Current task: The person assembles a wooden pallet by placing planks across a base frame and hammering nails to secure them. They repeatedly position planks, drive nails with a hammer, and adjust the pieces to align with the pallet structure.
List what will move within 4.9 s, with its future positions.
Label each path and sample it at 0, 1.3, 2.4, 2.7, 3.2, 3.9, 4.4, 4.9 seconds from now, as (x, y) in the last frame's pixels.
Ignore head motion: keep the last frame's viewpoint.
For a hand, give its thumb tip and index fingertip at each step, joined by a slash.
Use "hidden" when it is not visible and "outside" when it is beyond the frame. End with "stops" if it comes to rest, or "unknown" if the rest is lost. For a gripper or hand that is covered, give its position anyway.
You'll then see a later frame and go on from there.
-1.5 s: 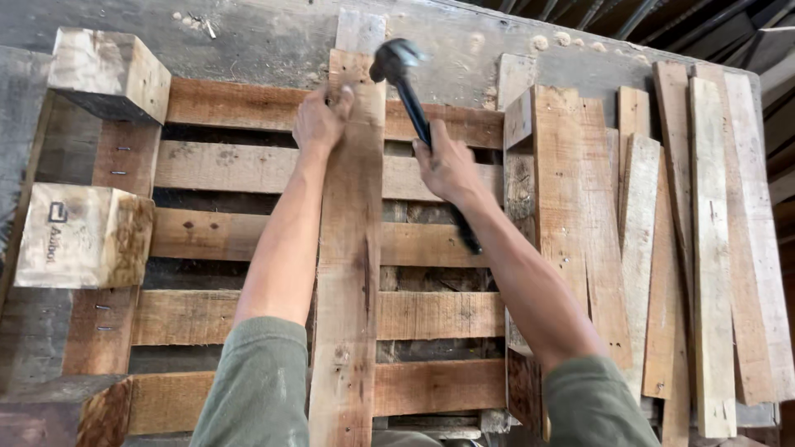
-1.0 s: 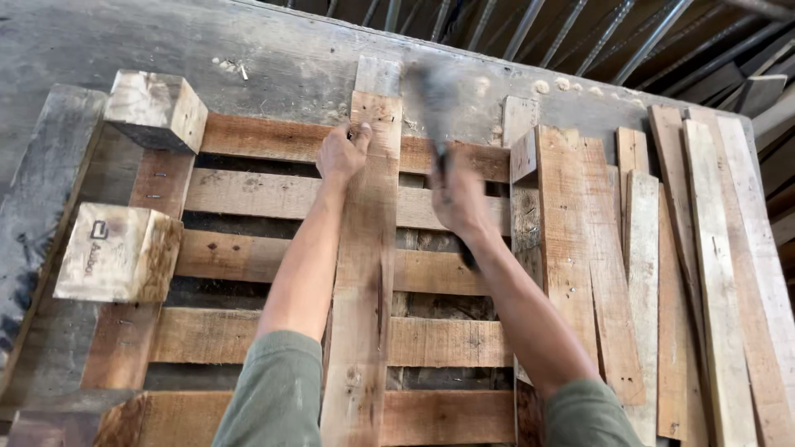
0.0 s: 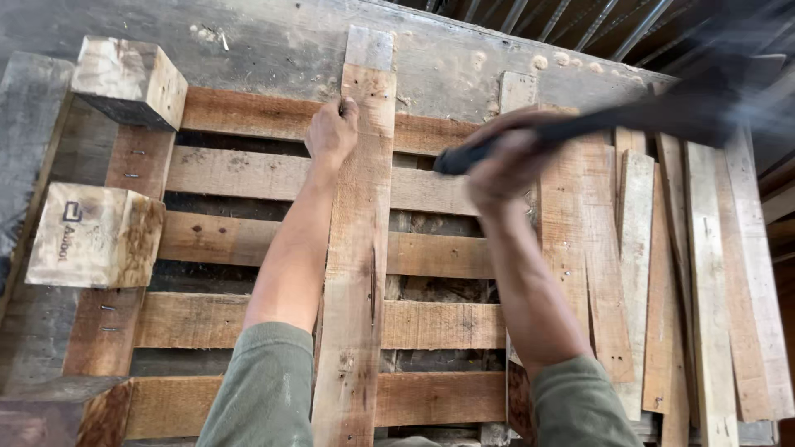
claw hammer with black handle: (596, 122) (420, 144) (420, 145) (421, 140) (422, 139) (398, 99) (460, 81) (429, 74)
single dark nail: hidden (323, 87) (355, 86) (352, 70) (348, 79) (343, 86) (354, 87) (354, 87)
left hand: (350, 102)/(350, 121) (340, 91)/(332, 84) (363, 88)/(361, 90) (357, 61)/(357, 61) (349, 74)/(356, 80) (346, 80)/(352, 81) (354, 158)/(329, 138) (348, 160)/(332, 148)
right hand: (513, 127)/(513, 103) (414, 162)/(426, 160) (413, 162)/(423, 164) (414, 161)/(424, 161) (413, 154)/(419, 159) (398, 121)/(407, 120) (441, 116)/(444, 112) (415, 80)/(422, 85)

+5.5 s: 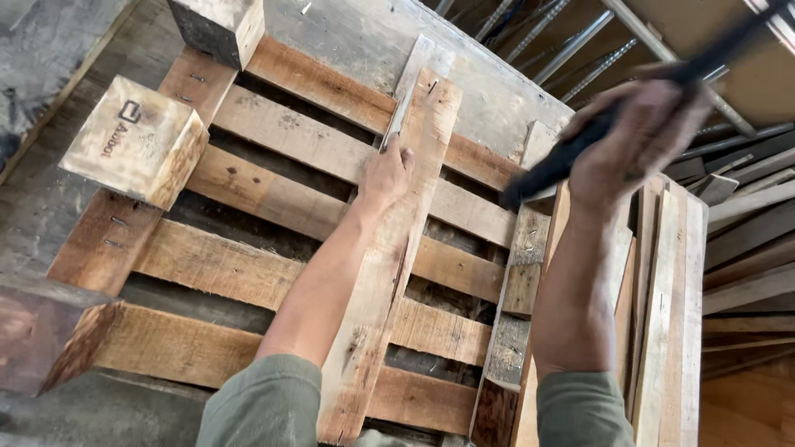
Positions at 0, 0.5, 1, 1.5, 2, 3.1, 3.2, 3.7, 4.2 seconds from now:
claw hammer with black handle: (671, 84) (679, 68) (481, 197) (504, 215) (735, 115) (617, 78) (583, 89) (629, 79) (461, 229)
left hand: (408, 150)/(394, 135) (408, 147)/(397, 140) (406, 115)/(394, 95) (433, 63)/(427, 77) (388, 96)/(390, 92) (403, 208)/(378, 172) (401, 206)/(377, 172) (399, 205)/(372, 167) (388, 192)/(384, 184)
right hand: (643, 86)/(612, 87) (666, 67)/(624, 66) (473, 199)/(474, 208) (493, 225)/(489, 234) (656, 110)/(663, 86) (579, 89)/(575, 83) (568, 87)/(553, 74) (549, 84)/(542, 78) (446, 230)/(459, 232)

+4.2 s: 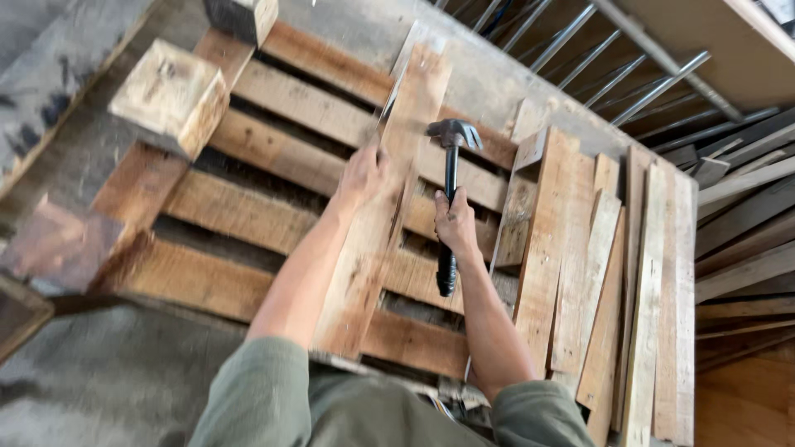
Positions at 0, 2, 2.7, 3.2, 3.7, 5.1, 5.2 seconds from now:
claw hammer with black handle: (451, 186) hidden hidden hidden (426, 299) (451, 240) (450, 221)
handful of dark nails: hidden hidden outside outside (92, 310) (397, 174) (400, 178)
left hand: (386, 153)/(382, 148) (35, 393)/(20, 397) outside outside (99, 302)/(104, 296) (403, 175)/(406, 174) (405, 178)/(407, 174)

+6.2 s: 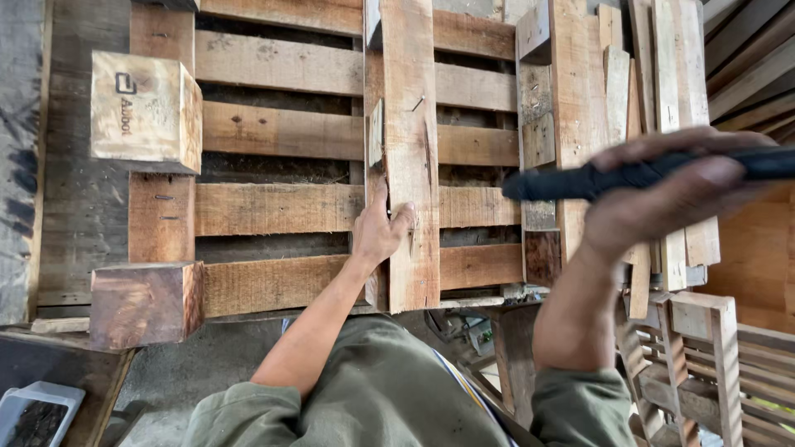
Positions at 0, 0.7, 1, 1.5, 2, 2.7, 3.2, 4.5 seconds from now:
claw hammer with black handle: (696, 171) (469, 152) (695, 175) (674, 145) (477, 189) (477, 208) (470, 247) (473, 179)
handful of dark nails: (389, 209) (385, 208) (387, 211) (387, 216) (360, 205) (387, 143) (329, 91) (399, 116)
left hand: (414, 201)/(380, 176) (408, 203)/(381, 168) (411, 205)/(379, 174) (411, 205)/(381, 175) (374, 196)/(357, 187) (400, 142)/(396, 132) (341, 90)/(340, 78) (412, 126)/(407, 112)
right hand: (716, 176)/(720, 136) (474, 170)/(476, 177) (711, 162)/(659, 131) (612, 147)/(595, 131) (467, 198)/(473, 205) (467, 221)/(469, 227) (464, 255)/(462, 261) (466, 191)/(468, 194)

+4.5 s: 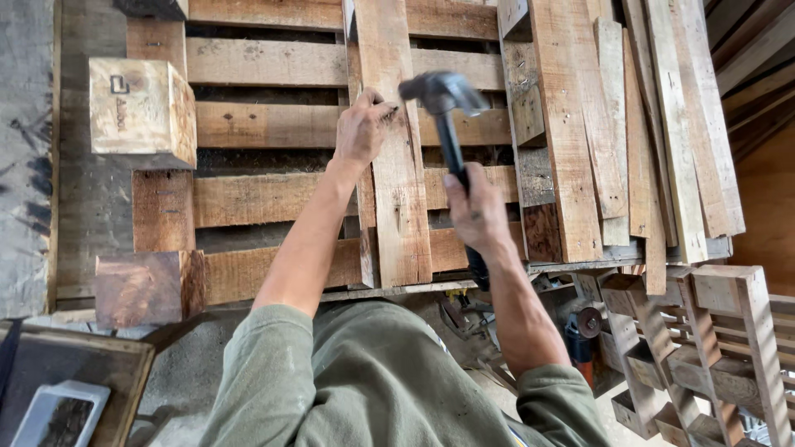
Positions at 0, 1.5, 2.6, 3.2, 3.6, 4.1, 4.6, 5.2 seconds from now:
claw hammer with black handle: (455, 161) (451, 137) (467, 135) (509, 216) (489, 227) (482, 230) (527, 230) (476, 228)
handful of dark nails: (386, 112) (368, 181) (312, 241) (386, 207) (387, 210) (390, 218) (394, 220) hidden
left hand: (399, 121)/(393, 107) (386, 186)/(361, 166) (321, 232)/(319, 223) (398, 209)/(395, 200) (395, 212)/(396, 204) (401, 216)/(399, 211) (404, 219)/(399, 211) (419, 270)/(351, 215)
right hand: (448, 174)/(452, 178) (442, 164)/(451, 165) (456, 150)/(463, 155) (503, 226)/(498, 231) (485, 241)/(484, 245) (481, 252)/(478, 252) (516, 263)/(519, 256) (500, 239)/(504, 240)

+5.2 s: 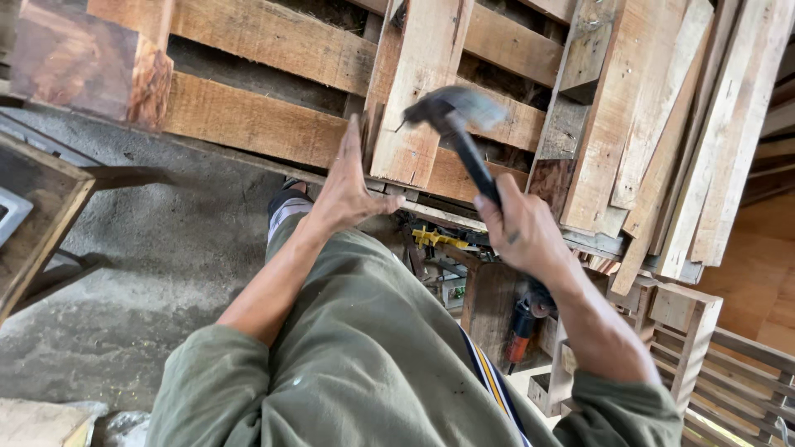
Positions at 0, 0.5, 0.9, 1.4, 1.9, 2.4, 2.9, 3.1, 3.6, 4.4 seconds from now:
claw hammer with black handle: (478, 171) (473, 189) (667, 242) (657, 224) (696, 264) (691, 248) (651, 200) (654, 251) (610, 287) (410, 183)
left hand: (400, 204)/(346, 115) (377, 201)/(358, 115) (377, 202)/(355, 116) (377, 203)/(353, 113) (377, 197)/(356, 107) (378, 193)/(355, 102) (375, 193)/(358, 104) (374, 195)/(352, 104) (305, 197)/(298, 157) (164, 212)/(159, 199)
right hand: (501, 191)/(502, 196) (493, 208)/(498, 202) (622, 225)/(610, 189) (641, 194)/(598, 165) (778, 259)/(697, 207) (688, 227)/(662, 192) (627, 218)/(611, 189) (670, 243)/(614, 213) (577, 274)/(570, 252) (397, 192)/(401, 194)

